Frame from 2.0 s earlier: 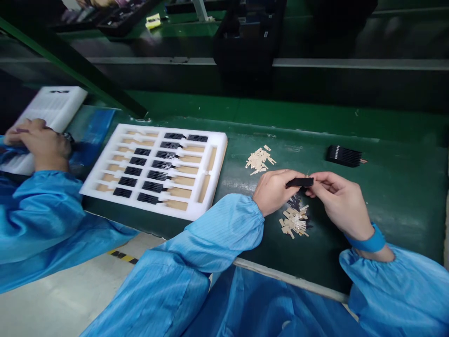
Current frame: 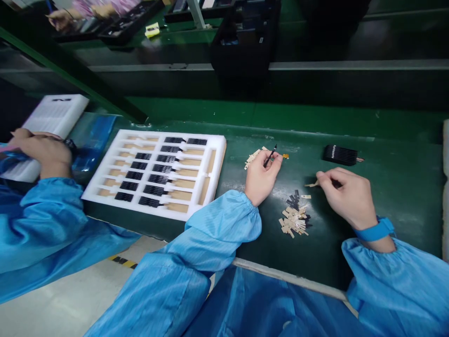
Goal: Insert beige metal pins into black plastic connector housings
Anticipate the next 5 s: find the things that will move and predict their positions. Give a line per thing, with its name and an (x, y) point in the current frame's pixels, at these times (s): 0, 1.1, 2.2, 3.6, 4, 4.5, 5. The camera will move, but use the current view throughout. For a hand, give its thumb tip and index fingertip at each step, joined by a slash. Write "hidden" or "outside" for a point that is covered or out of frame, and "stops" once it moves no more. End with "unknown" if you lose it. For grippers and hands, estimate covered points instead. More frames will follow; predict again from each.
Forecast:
black plastic connector housing: (270, 156) (320, 168) (295, 165) (307, 176) stops
small black insert with beige backing: (311, 184) (339, 174) (315, 172) (315, 178) (315, 178) (314, 178) hidden
left hand: (281, 157)/(278, 160) (332, 175)/(324, 179) (305, 180)/(298, 163) (304, 184)/(309, 177) (304, 184)/(309, 177) (306, 184)/(307, 179) (304, 177)/(306, 171)
right hand: (321, 176)/(322, 185) (340, 159)/(335, 159) (315, 173)/(318, 177) (310, 180)/(312, 181) (310, 180)/(312, 181) (310, 180)/(313, 182) (329, 173)/(333, 169)

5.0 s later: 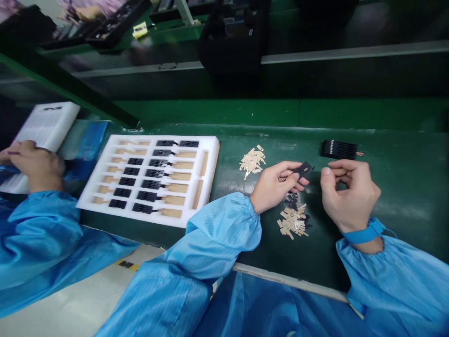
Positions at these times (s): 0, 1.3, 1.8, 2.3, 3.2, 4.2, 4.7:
right hand: (327, 170)/(331, 165) (311, 176)/(317, 169) (311, 179)/(312, 181) (314, 178)/(317, 181) (311, 176)/(317, 169) (317, 174)/(325, 163) (314, 175)/(318, 176)

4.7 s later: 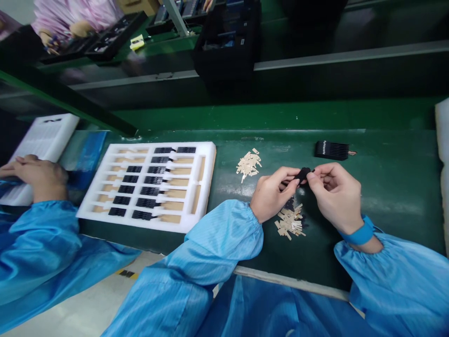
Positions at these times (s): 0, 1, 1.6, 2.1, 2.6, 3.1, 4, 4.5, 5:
black plastic connector housing: (301, 176) (300, 180) (300, 182) (302, 183) (302, 184) (300, 183) (300, 189) (301, 189) (298, 186)
left hand: (299, 182)/(302, 173) (300, 183)/(306, 170) (301, 182)/(307, 172) (301, 184)/(308, 173) (301, 186)/(309, 176) (301, 183)/(307, 177) (301, 188)/(303, 191) (303, 189)/(306, 193) (298, 174)/(300, 177)
right hand: (308, 175)/(312, 176) (304, 179)/(310, 177) (320, 171)/(321, 172) (317, 168)/(322, 175) (316, 169)/(320, 176) (315, 170)/(306, 167) (305, 184)/(296, 179) (318, 176)/(303, 181) (311, 169)/(314, 173)

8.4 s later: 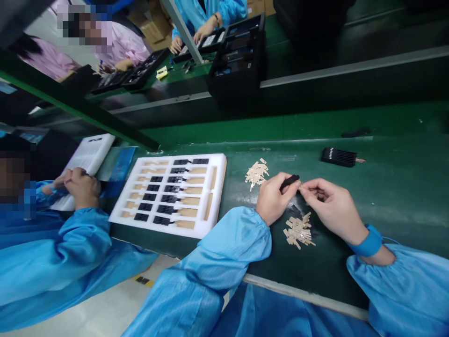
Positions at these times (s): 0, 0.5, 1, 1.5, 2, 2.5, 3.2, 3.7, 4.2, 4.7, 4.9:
black plastic connector housing: (289, 183) (289, 178) (290, 182) (288, 182) (291, 185) (268, 168) (280, 174) (285, 176) (286, 179) (292, 179) (301, 181)
small black insert with beige backing: (299, 189) (300, 189) (302, 189) (303, 189) (302, 187) (305, 181) (313, 178) (310, 187) (303, 181) (319, 176) (313, 179)
left hand: (300, 184)/(296, 182) (291, 184)/(288, 180) (304, 188)/(304, 182) (300, 189)/(298, 188) (299, 189)/(297, 190) (283, 168)/(280, 172) (290, 173)/(284, 171) (301, 186)/(294, 174) (299, 182)/(291, 187) (295, 183)/(294, 172) (304, 187)/(302, 181)

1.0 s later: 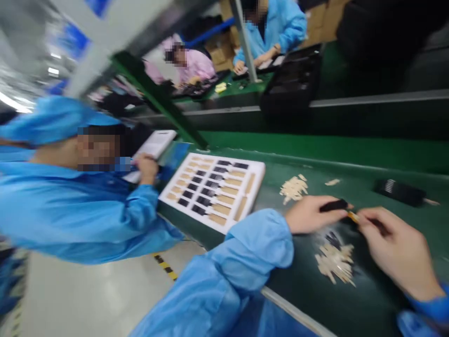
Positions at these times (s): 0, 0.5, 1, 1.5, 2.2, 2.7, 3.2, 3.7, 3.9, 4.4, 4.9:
black plastic connector housing: (334, 206) (332, 205) (335, 209) (312, 186) (325, 195) (330, 198) (330, 201) (336, 203) (347, 208) (351, 209) (352, 210)
small black insert with beige backing: (348, 217) (350, 217) (349, 215) (353, 209) (365, 208) (361, 217) (352, 208) (373, 208) (365, 209) stops
left hand: (353, 216)/(351, 210) (347, 217)/(343, 215) (345, 215)/(341, 216) (329, 189)/(324, 192) (338, 196)/(330, 192) (349, 213)/(341, 199) (346, 208)/(334, 212) (341, 208)/(339, 197) (353, 215)/(348, 208) (353, 217)/(353, 210) (352, 216)/(353, 210)

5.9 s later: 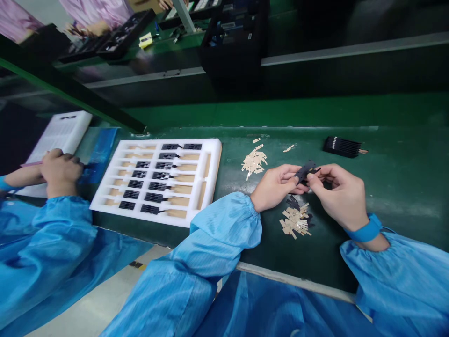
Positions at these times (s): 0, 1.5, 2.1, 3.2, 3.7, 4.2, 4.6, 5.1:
black plastic connector housing: (304, 172) (299, 173) (301, 177) (300, 179) stops
left hand: (303, 179)/(305, 172) (304, 174)/(297, 175) (300, 183)/(299, 180) (299, 182)/(304, 178) (313, 179)/(305, 178) (313, 183)/(306, 179) (312, 182)/(310, 180) (307, 180)/(302, 178)
right hand: (309, 177)/(313, 178) (328, 168)/(329, 163) (312, 177)/(311, 181) (312, 179)/(315, 181) (321, 170)/(321, 175) (313, 173)/(317, 177) (313, 174)/(316, 176) (311, 178)/(314, 179)

